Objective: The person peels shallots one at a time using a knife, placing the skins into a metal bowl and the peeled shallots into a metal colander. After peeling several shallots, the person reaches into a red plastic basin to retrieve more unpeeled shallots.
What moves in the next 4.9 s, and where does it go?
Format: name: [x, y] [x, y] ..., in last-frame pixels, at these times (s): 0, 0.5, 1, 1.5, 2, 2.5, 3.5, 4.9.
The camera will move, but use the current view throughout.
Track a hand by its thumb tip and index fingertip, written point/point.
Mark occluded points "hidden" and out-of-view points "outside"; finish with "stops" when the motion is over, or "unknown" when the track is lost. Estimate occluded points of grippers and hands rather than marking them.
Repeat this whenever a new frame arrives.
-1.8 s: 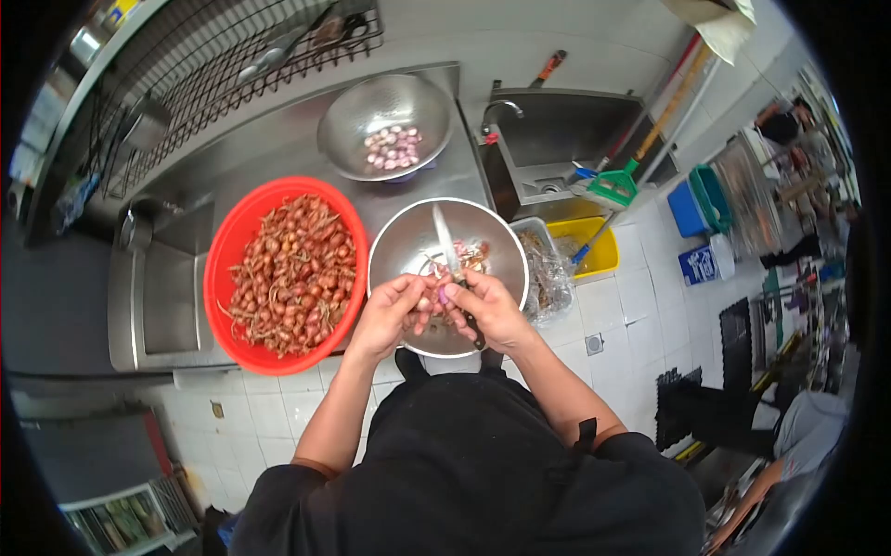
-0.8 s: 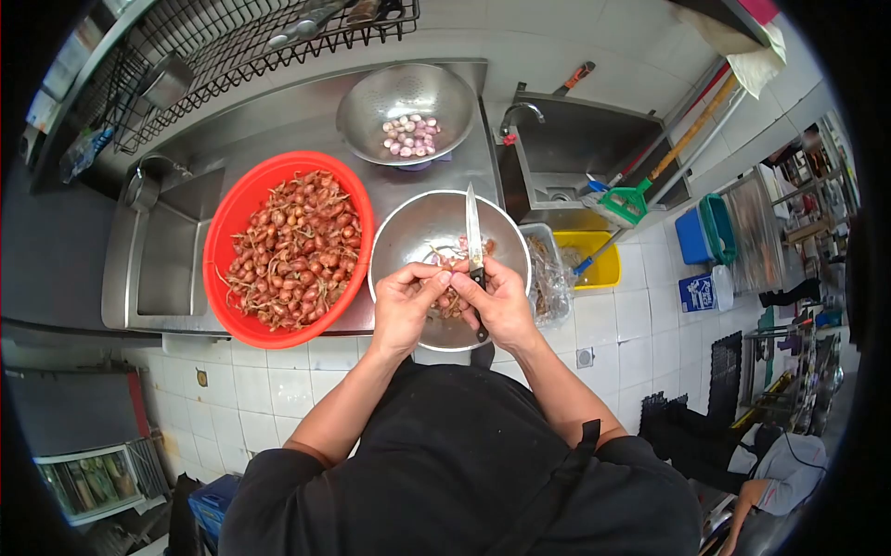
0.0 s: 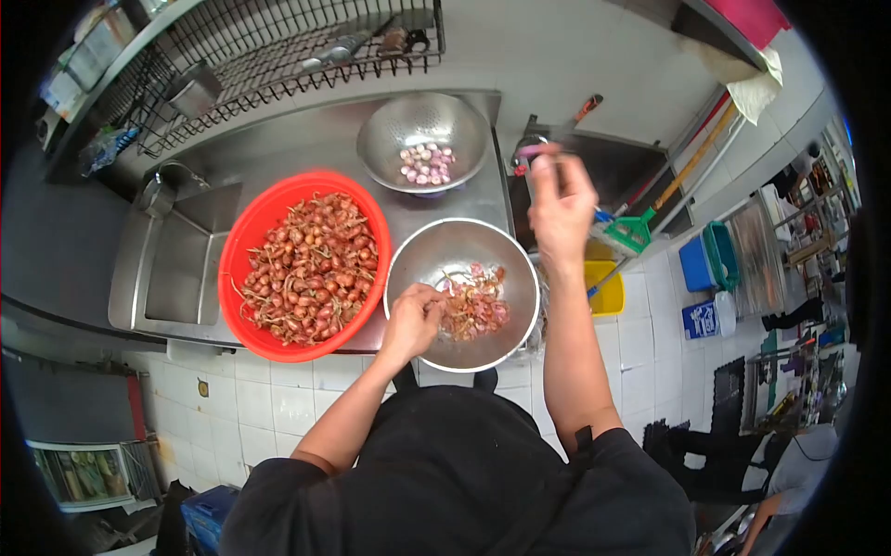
black-handled paring knife: [477, 287] [461, 298] [443, 309] [450, 303] [448, 299] [445, 298] [463, 286] [464, 274]
left hand: [442, 301]/[442, 299] [419, 294]/[423, 274] [437, 305]/[433, 284] [434, 297]/[426, 276] [435, 295]/[428, 275] [428, 290]/[428, 269] [429, 278]/[434, 258] [421, 284]/[432, 259]
right hand: [551, 161]/[549, 158] [477, 303]/[470, 282] [460, 326]/[449, 290] [466, 321]/[450, 291] [464, 314]/[451, 281] [464, 312]/[451, 277] [470, 299]/[458, 271] [474, 293]/[458, 269]

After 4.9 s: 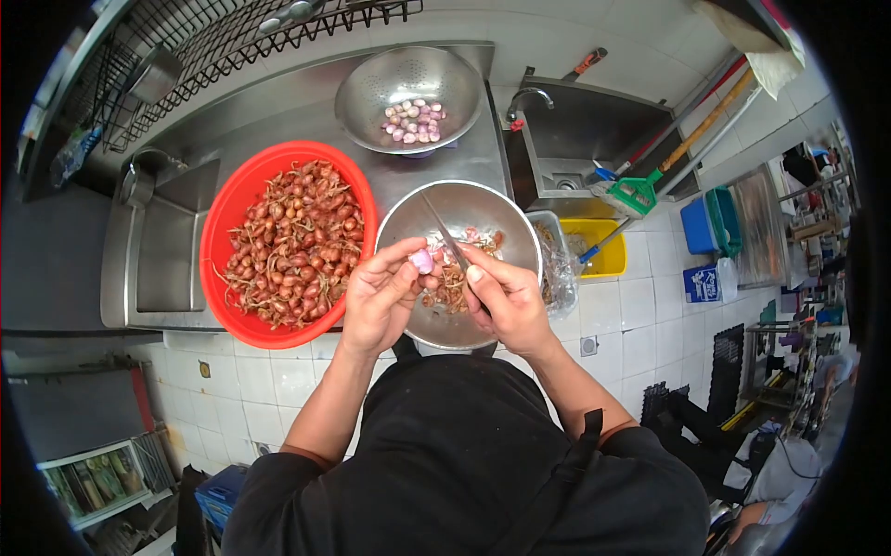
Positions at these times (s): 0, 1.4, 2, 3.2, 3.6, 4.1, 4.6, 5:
black-handled paring knife: [458, 253] [431, 279] [442, 269] [451, 264] [444, 281] [448, 291] [479, 244] [460, 255]
small purple shallot: [420, 261] [422, 261] [423, 269] [427, 270] [427, 278] [439, 275] [432, 255] hidden
left hand: [409, 268]/[420, 237] [412, 267]/[411, 241] [415, 275]/[414, 247] [424, 274]/[413, 255] [426, 281]/[413, 263] [432, 282]/[424, 258] [421, 258]/[420, 241] [405, 143]/[389, 132]
right hand: [470, 275]/[451, 247] [447, 292]/[438, 250] [458, 290]/[442, 257] [461, 299]/[448, 268] [460, 299]/[449, 261] [463, 305]/[449, 268] [491, 262]/[477, 243] [467, 269]/[472, 282]

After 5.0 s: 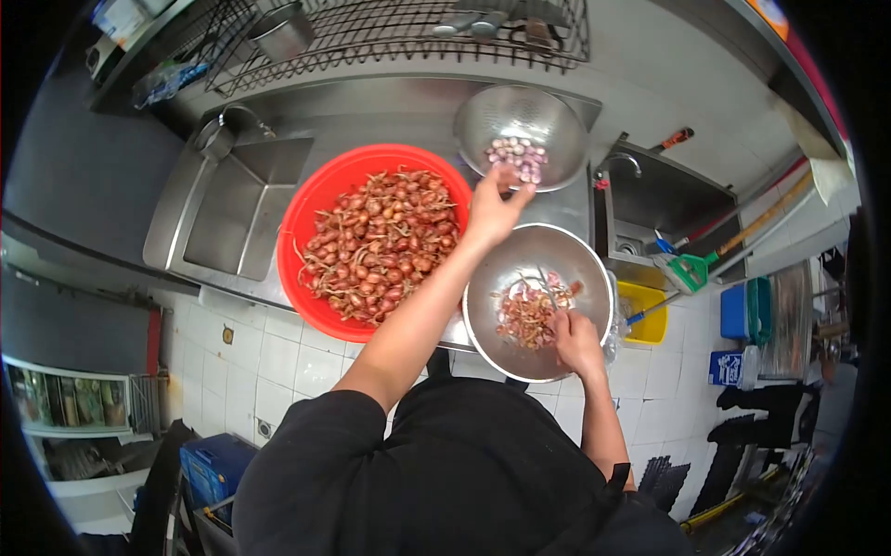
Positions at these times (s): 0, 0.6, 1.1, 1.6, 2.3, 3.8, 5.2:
black-handled paring knife: [551, 296] [537, 295] [551, 302] [572, 294] [575, 294] [566, 293] [553, 298]
pale pink shallot: hidden hidden [507, 268] [559, 299] [536, 283] [545, 287] [535, 291]
left hand: [532, 183]/[515, 168] [415, 233]/[413, 231] [502, 268]/[504, 252] [557, 303]/[551, 284] [530, 282]/[537, 265] [540, 291]/[537, 264] [532, 297]/[535, 270]
right hand: [556, 309]/[555, 322] [535, 311]/[534, 302] [551, 310]/[552, 287] [577, 311]/[580, 282] [587, 296]/[569, 286] [581, 298]/[557, 288] [565, 314]/[557, 287]

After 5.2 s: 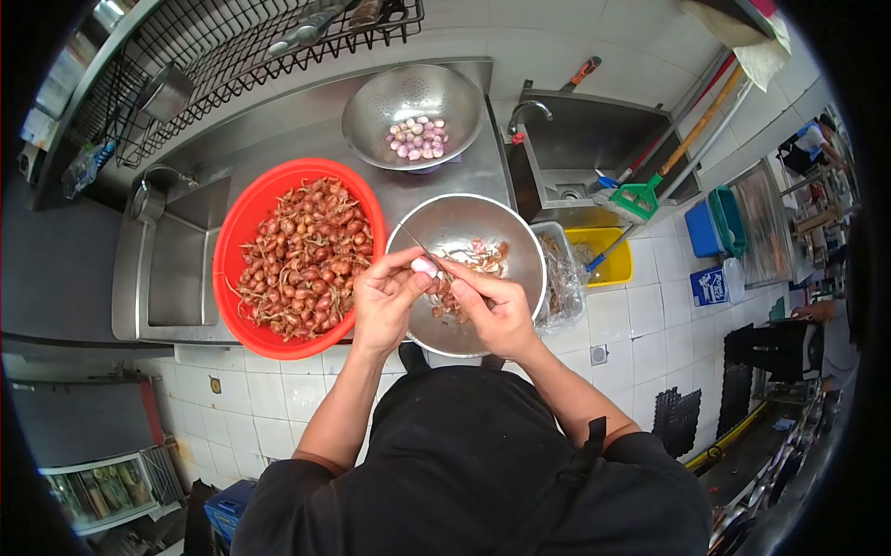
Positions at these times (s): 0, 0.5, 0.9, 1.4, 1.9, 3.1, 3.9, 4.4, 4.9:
black-handled paring knife: [441, 268] [438, 278] [447, 258] [450, 255] [439, 267] [450, 265] [462, 279] [460, 259] [456, 268]
pale pink shallot: [425, 267] [426, 264] [431, 269] [432, 266] [428, 270] [427, 268] [379, 157] hidden hidden
left hand: [421, 273]/[419, 245] [425, 275]/[422, 244] [426, 275]/[428, 244] [422, 268]/[425, 238] [426, 275]/[420, 248] [410, 267]/[422, 243] [401, 147]/[369, 126] [300, 225]/[294, 218] [335, 231]/[339, 225]
right hand: [457, 282]/[444, 256] [455, 289]/[442, 258] [466, 281]/[451, 257] [466, 275]/[453, 253] [459, 290]/[449, 260] [468, 279]/[451, 260] [471, 291]/[472, 294] [469, 272]/[470, 270] [464, 275]/[463, 251]

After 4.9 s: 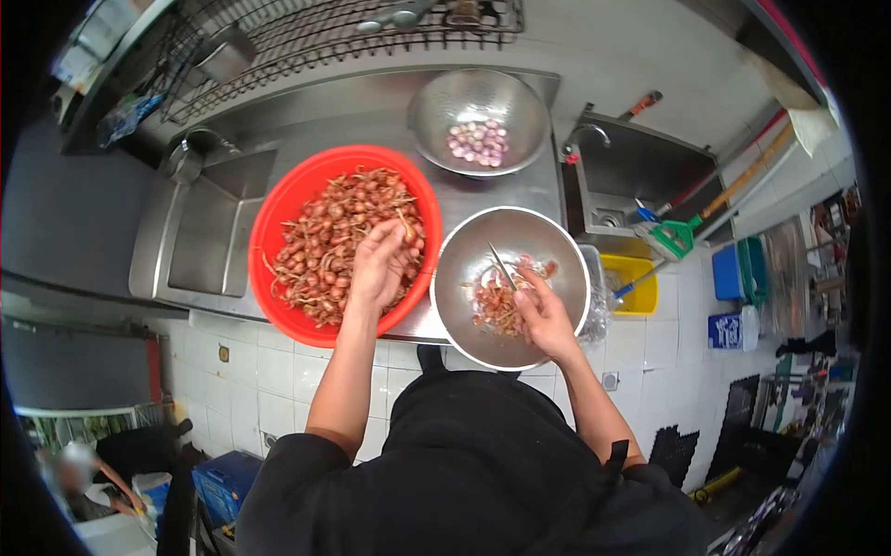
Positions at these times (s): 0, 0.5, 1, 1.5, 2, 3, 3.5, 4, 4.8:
black-handled paring knife: [511, 282] [508, 294] [532, 277] [521, 289] [504, 293] [535, 257] [496, 278] [503, 284] [507, 279]
reddish shallot: [408, 234] [493, 291] [498, 283] [461, 266] [497, 283] [487, 271] [492, 269] [489, 259] [494, 267]
left hand: [398, 227]/[402, 221] [495, 289]/[490, 275] [491, 284]/[494, 256] [453, 266]/[463, 247] [492, 289]/[489, 273] [471, 265]/[489, 250] [487, 274]/[495, 252] [476, 260]/[485, 240] [487, 273]/[494, 251]
right hand: [519, 290]/[519, 266] [520, 310]/[512, 279] [542, 291]/[523, 277] [534, 301]/[534, 293] [514, 312]/[510, 275] [543, 280]/[535, 270] [512, 303]/[510, 274] [513, 304]/[513, 285] [516, 301]/[515, 266]

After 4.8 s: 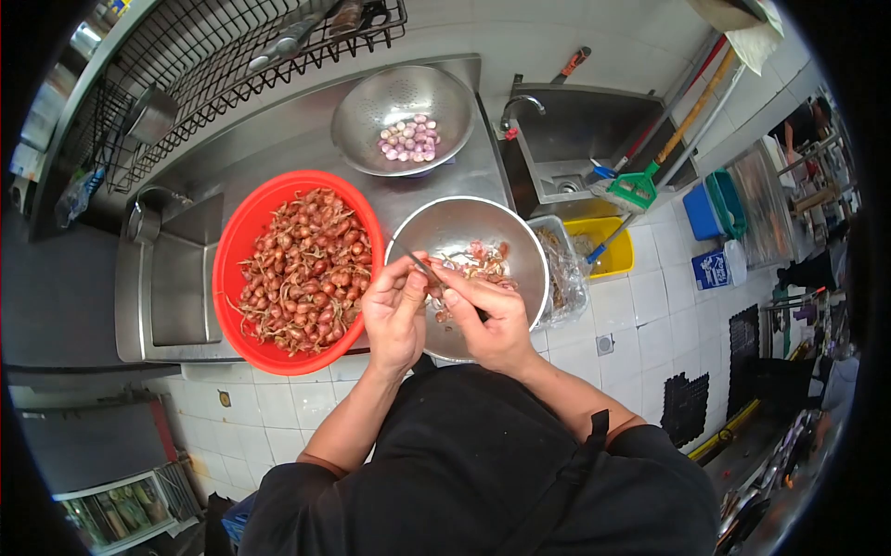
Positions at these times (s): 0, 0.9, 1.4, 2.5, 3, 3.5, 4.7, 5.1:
black-handled paring knife: [433, 277] [460, 255] [436, 277] [484, 267] [487, 273] [497, 259] [456, 286] [453, 273]
reddish shallot: [420, 267] [427, 277] [430, 283] hidden hidden hidden hidden hidden
left hand: [414, 274]/[418, 251] [422, 282]/[420, 256] [429, 295]/[416, 271] [382, 168]/[402, 171] [342, 261]/[331, 258] [328, 273]/[323, 267] [441, 276]/[430, 251] [444, 276]/[427, 254]
right hand: [448, 296]/[438, 262] [471, 270]/[462, 250] [456, 295]/[442, 264] [492, 274]/[487, 288] [498, 278]/[491, 274] [502, 267]/[496, 261] [473, 304]/[468, 261] [467, 291]/[461, 253]

